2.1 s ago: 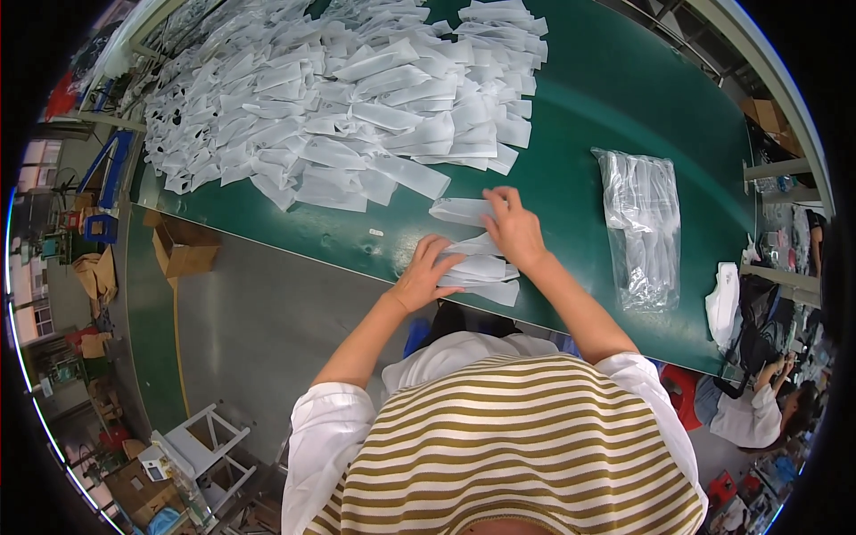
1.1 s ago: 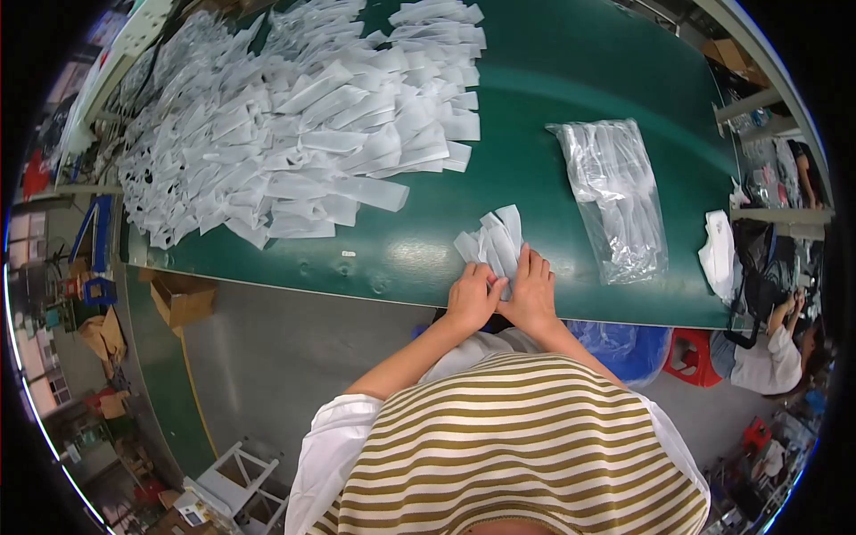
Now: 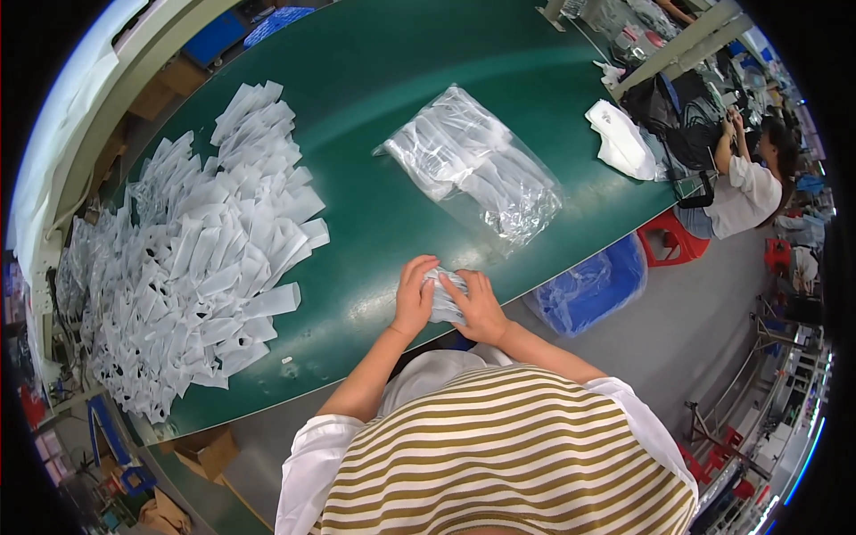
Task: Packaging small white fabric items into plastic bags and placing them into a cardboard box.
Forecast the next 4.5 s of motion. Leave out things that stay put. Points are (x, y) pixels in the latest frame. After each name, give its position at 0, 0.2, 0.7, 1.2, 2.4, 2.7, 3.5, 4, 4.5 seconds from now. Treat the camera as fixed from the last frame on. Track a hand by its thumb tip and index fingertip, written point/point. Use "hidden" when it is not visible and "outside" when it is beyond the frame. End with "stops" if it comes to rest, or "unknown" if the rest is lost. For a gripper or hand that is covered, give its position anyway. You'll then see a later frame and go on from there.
stack of white fabric pieces: (445, 296) (496, 300) (502, 234) (479, 195) hidden hidden hidden hidden hidden
stack of white fabric pieces: hidden hidden hidden hidden hidden hidden (358, 332) (347, 318) (355, 307)
left hand: (431, 281)/(436, 261) (481, 280)/(484, 259) (489, 239)/(488, 237) (489, 259)/(489, 257) (388, 322)/(386, 318) (327, 348)/(318, 342) (352, 348)/(344, 338) (369, 349)/(364, 339) (362, 340)/(355, 329)
right hand: (455, 319)/(445, 276) (508, 332)/(514, 286) (516, 267)/(514, 227) (465, 232)/(483, 191) (330, 309)/(324, 294) (305, 283)/(303, 278) (298, 271)/(287, 261) (362, 291)/(356, 286) (376, 292)/(365, 281)

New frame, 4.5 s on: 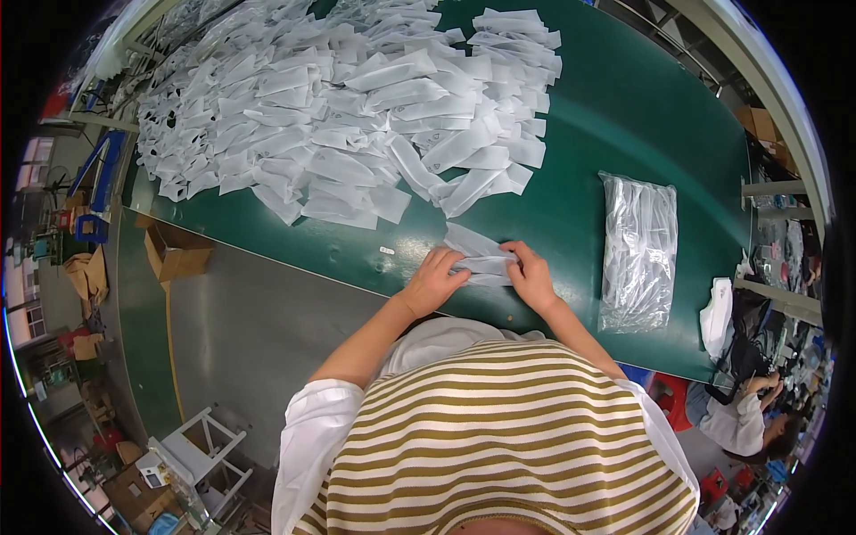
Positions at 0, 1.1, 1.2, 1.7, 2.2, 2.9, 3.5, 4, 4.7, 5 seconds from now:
stack of white fabric pieces: (480, 258) (487, 271) (488, 270) (491, 270) (499, 245) (528, 262) (540, 280) (619, 362) hidden hidden
left hand: (460, 288)/(465, 274) (467, 293)/(477, 259) (468, 291)/(477, 257) (471, 296)/(478, 253) (493, 286)/(485, 247) (519, 270)/(522, 247) (542, 265)/(554, 257) (610, 326)/(618, 317) (571, 284)/(571, 277) (482, 263)/(481, 258)
right hand: (507, 262)/(507, 247) (508, 215)/(506, 206) (504, 238)/(502, 229) (507, 211)/(500, 201) (521, 274)/(528, 258) (512, 301)/(550, 257) (520, 304)/(556, 273) (594, 378)/(631, 378) (650, 326)/(665, 327) (532, 236)/(531, 214)

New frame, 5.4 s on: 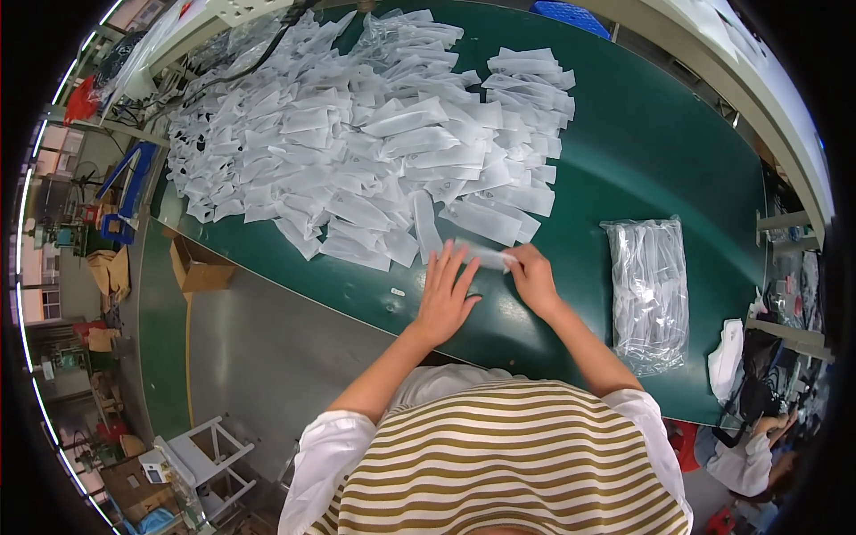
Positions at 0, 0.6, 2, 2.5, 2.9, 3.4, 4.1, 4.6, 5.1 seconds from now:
stack of white fabric pieces: (483, 255) (473, 313) (494, 293) (504, 288) (513, 296) (532, 283) (542, 328) (593, 366) (635, 369)
left hand: (475, 286)/(475, 265) (448, 325)/(455, 312) (470, 309)/(482, 284) (482, 310)/(492, 277) (493, 316)/(500, 271) (519, 316)/(508, 286) (550, 310)/(562, 297) (586, 336)/(605, 330) (620, 360)/(628, 360)
right hand: (510, 258)/(506, 248) (446, 252)/(453, 243) (519, 256)/(519, 241) (533, 233)/(533, 217) (540, 254)/(538, 247) (526, 327)/(548, 311) (521, 345)/(565, 314) (569, 392)/(608, 378) (621, 390)/(639, 367)

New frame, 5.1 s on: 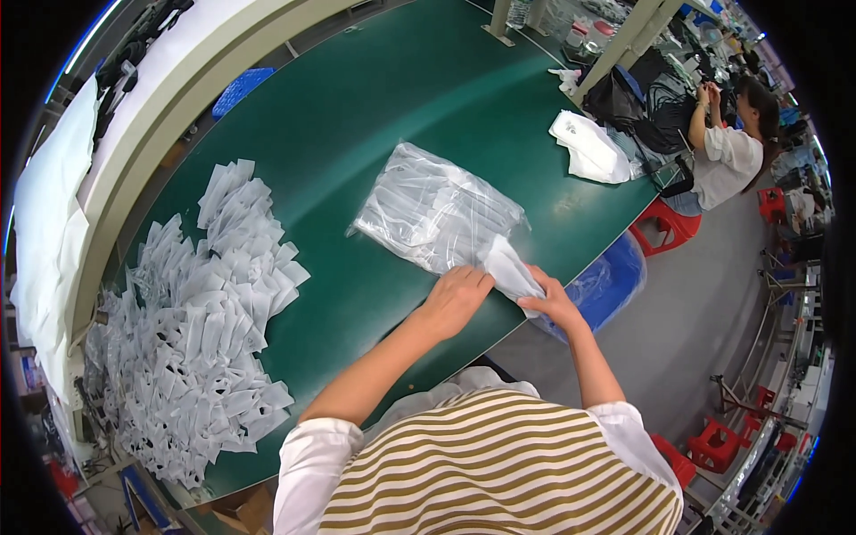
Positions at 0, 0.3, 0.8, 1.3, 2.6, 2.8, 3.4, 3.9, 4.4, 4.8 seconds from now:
clear plastic bag of white fabric pieces: (439, 214) (432, 218) (421, 222) (418, 222) (424, 227) (416, 225) (410, 232) (404, 231) (401, 234) (404, 226)
stack of white fabric pieces: (512, 273) (461, 255) hidden hidden hidden hidden hidden hidden hidden hidden
left hand: (478, 293)/(484, 285) (477, 308)/(481, 301) (450, 323)/(455, 314) (440, 278)/(432, 255) (459, 319)/(454, 313) (450, 316)/(445, 316) (442, 325)/(438, 324) (449, 321)/(445, 319) (451, 322)/(437, 321) (440, 301)/(421, 301)
right hand: (518, 302)/(517, 263) (473, 286)/(473, 243) (452, 300)/(456, 261) (452, 257)/(455, 244) (451, 305)/(460, 303) (426, 294)/(437, 295) (479, 259)/(485, 261) (475, 240)/(485, 238) (458, 269)/(472, 267) (492, 226)/(493, 217)

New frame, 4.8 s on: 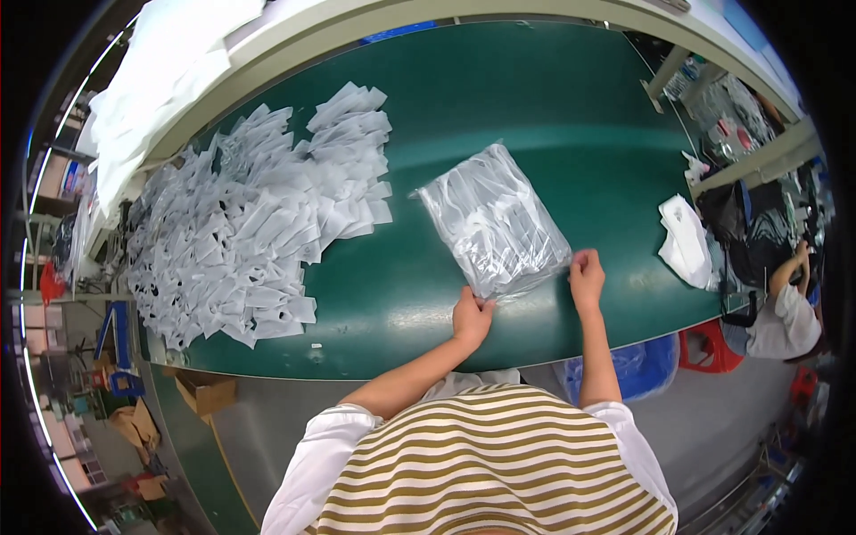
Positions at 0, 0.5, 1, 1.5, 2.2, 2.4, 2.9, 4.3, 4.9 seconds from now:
clear plastic bag of white fabric pieces: (494, 222) (497, 212) (508, 212) (383, 291) (192, 466) (193, 464) (161, 418) (207, 381) (214, 373)
left hand: (491, 303)/(474, 295) (493, 309)/(484, 295) (494, 294)/(494, 286) (347, 323)/(352, 312) (213, 498)/(210, 493) (210, 493)/(206, 488) (165, 439)/(165, 435) (203, 397)/(204, 393) (204, 396)/(204, 392)
right hand: (568, 262)/(573, 255) (476, 245)/(474, 209) (575, 252)/(582, 228) (426, 242)/(418, 230) (179, 434)/(181, 441) (179, 437)/(182, 443) (157, 397)/(159, 402) (200, 375)/(202, 370) (207, 377)/(214, 372)

